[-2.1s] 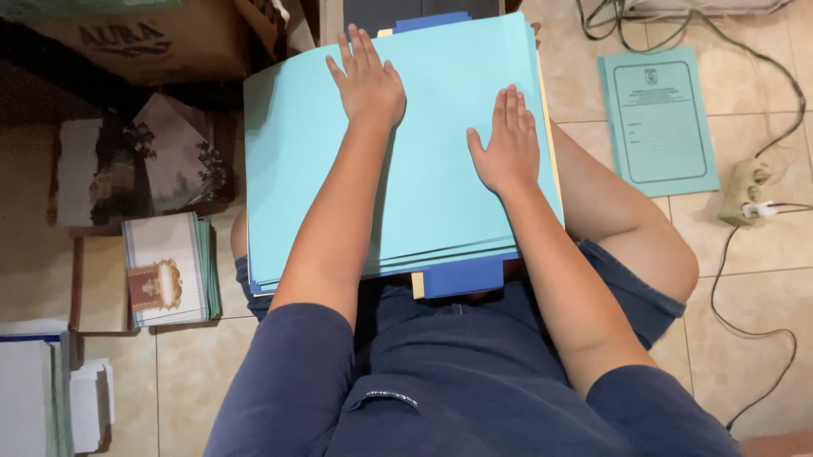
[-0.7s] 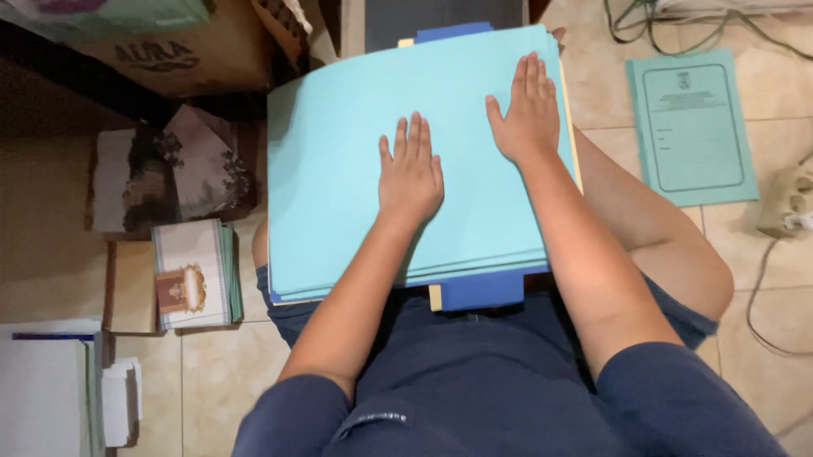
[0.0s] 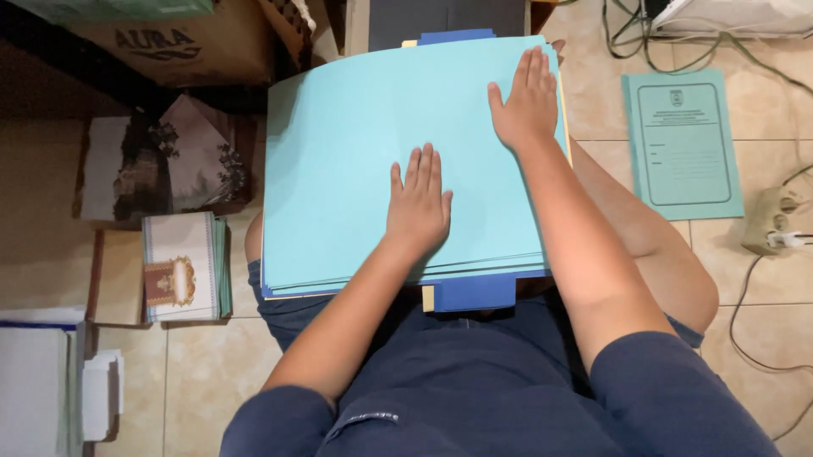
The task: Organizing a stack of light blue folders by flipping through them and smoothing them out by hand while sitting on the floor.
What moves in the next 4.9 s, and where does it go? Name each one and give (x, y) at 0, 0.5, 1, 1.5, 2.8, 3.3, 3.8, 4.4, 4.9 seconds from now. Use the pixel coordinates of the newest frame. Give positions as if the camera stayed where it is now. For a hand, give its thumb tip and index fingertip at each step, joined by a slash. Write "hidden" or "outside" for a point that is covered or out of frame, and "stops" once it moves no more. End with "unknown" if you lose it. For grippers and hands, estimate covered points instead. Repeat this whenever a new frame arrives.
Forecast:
stack of unfolded light blue folders: (414, 168) (414, 168) (413, 165) (408, 149) (423, 61) (428, 25) (432, 38) stops
left hand: (448, 188)/(433, 154) (400, 164)/(392, 135) (283, 179)/(267, 184) (266, 144)/(249, 127) (381, 168)/(408, 140) (483, 184)/(499, 164) (488, 207)/(477, 212) (458, 258)/(456, 249) (285, 245)/(295, 239)
right hand: (492, 90)/(529, 59) (510, 177)/(543, 142) (544, 176)/(550, 178) (559, 163)/(565, 147) (525, 164)/(492, 125) (523, 126)/(498, 80) (526, 134)/(495, 87) (528, 141)/(506, 91) (587, 143)/(577, 146)

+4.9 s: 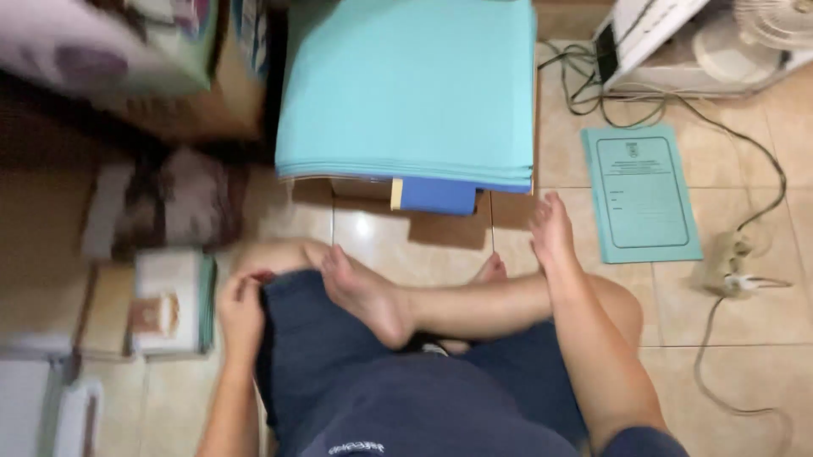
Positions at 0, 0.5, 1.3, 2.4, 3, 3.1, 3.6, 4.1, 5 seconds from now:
stack of unfolded light blue folders: (409, 83) (393, 95) (395, 140) (403, 179) (399, 175) (399, 175) (397, 184) (391, 189) (403, 193)
left hand: (256, 278)/(266, 272) (247, 173)/(275, 181) (306, 200)/(302, 215) (290, 266)/(290, 269) (395, 214)/(392, 187) (400, 214)/(396, 190) (277, 190)/(257, 181) (247, 224)/(233, 224) (404, 175)/(405, 165)
right hand: (555, 188)/(546, 189) (525, 160)/(520, 160) (526, 213)/(519, 213) (536, 247)/(526, 246) (593, 248)/(621, 234) (591, 252)/(621, 237) (597, 250)/(615, 236) (518, 226)/(523, 215) (605, 223)/(622, 211)

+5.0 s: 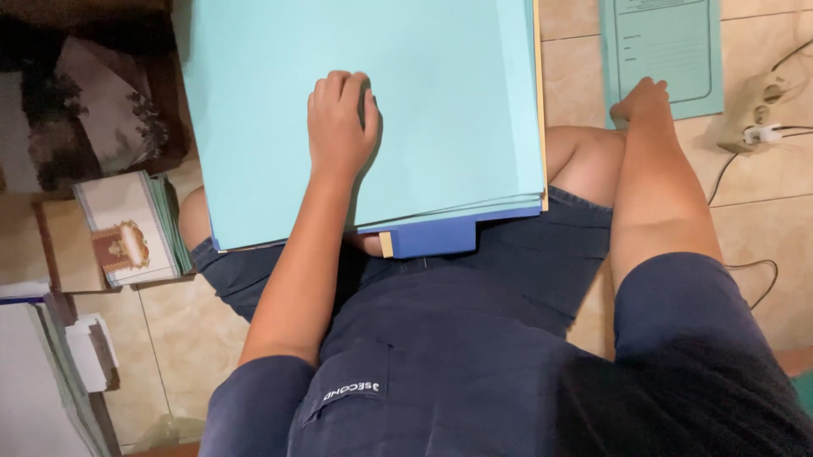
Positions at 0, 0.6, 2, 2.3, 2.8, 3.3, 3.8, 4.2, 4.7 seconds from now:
left hand: (365, 95)/(364, 80) (365, 107)/(369, 93) (371, 111)/(374, 104) stops
right hand: (622, 115)/(643, 98) (614, 117)/(629, 104) (607, 132)/(641, 110) (604, 129)/(636, 112) (608, 136)/(637, 115) (612, 130)/(640, 108) (609, 126)/(636, 109) (609, 126)/(635, 109) (616, 123)/(638, 109)

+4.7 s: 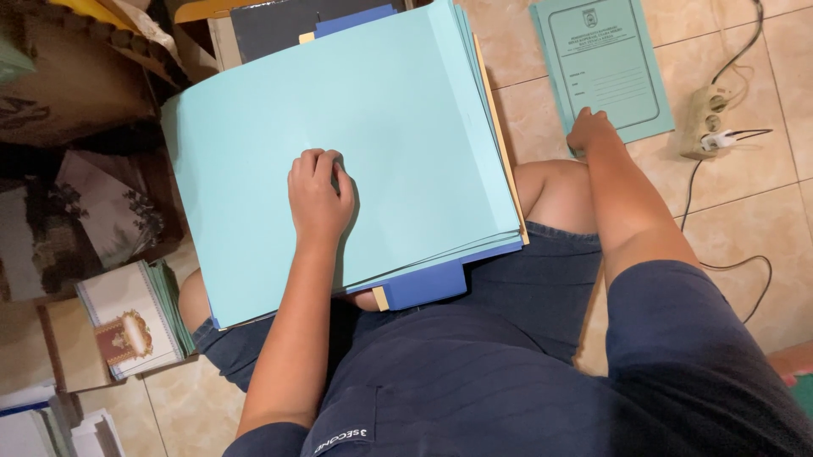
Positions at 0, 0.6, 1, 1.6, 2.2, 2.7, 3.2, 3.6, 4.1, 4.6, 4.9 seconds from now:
light blue printed folder: (602, 70) (603, 69) (610, 55) (594, 77) (577, 99) (599, 88) (601, 74) (415, 134) (350, 156) (334, 167) (335, 164)
light blue printed folder: hidden hidden hidden hidden hidden (618, 108) (592, 107) stops
left hand: (335, 166)/(338, 160) (335, 165)/(338, 159) (337, 166)/(339, 159) (335, 168)/(340, 161) (338, 165)/(342, 160) (335, 164)/(340, 158) (337, 164)/(342, 157) (367, 170)/(349, 159) (353, 166)/(344, 148) (340, 184)/(324, 154) (349, 186)/(326, 153)
right hand: (573, 134)/(591, 118) (583, 124)/(588, 130) (625, 116)/(629, 120) (690, 71)/(697, 75) (621, 159)/(625, 163) (603, 124)/(605, 135) (588, 125)/(591, 134) (414, 240)/(421, 237) (509, 175)/(518, 162) (478, 196)/(482, 159) (475, 191)/(481, 157)

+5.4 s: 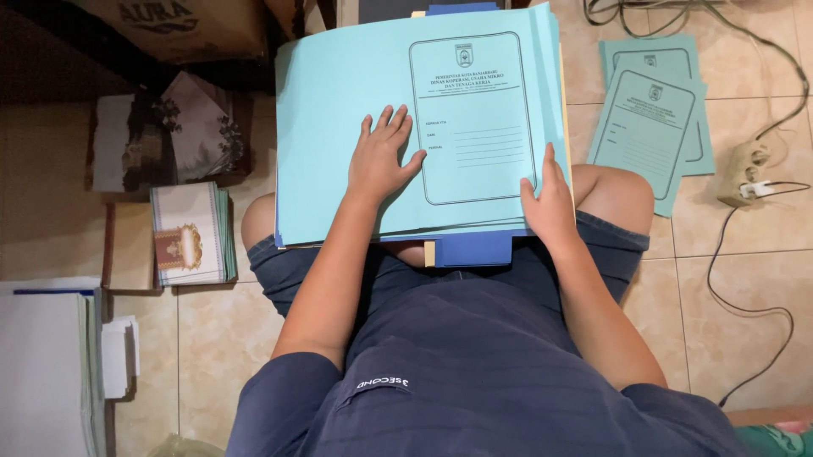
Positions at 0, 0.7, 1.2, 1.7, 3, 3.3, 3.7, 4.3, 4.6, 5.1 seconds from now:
light blue printed folder: (418, 126) (427, 132) (400, 108) (419, 123) (436, 126) stops
left hand: (424, 153)/(409, 119) (426, 157)/(412, 124) (381, 138)/(386, 120) (361, 131)/(356, 89) (435, 136)/(424, 102) (420, 60)/(404, 32) (437, 139)/(428, 108) (438, 134)/(427, 104) stops
right hand: (525, 181)/(550, 148) (558, 140)/(547, 115) (425, 184)/(421, 158) (432, 157)/(423, 131) (477, 143)/(487, 113) (480, 142)/(488, 111) (474, 141)/(485, 110) (501, 137)/(525, 104) (502, 118)/(520, 83) (502, 99)/(523, 63)

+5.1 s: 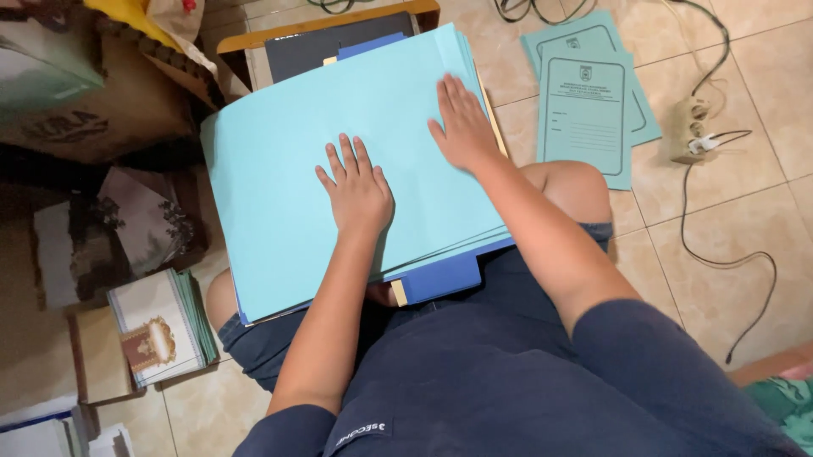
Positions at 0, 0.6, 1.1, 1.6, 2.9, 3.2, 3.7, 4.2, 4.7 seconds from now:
left hand: (376, 170)/(357, 143) (375, 171)/(355, 142) (378, 171)/(356, 143) (376, 168)/(360, 142) (378, 168)/(359, 142) (377, 169)/(360, 144) (378, 170)/(361, 144) (382, 167)/(361, 142) (345, 106)/(322, 84)
right hand: (431, 122)/(442, 84) (452, 175)/(467, 136) (408, 73)/(420, 36) (444, 168)/(460, 130) (433, 135)/(457, 103) (429, 115)/(451, 84) (435, 159)/(454, 122) (418, 109)/(439, 75) (418, 142)/(443, 105)

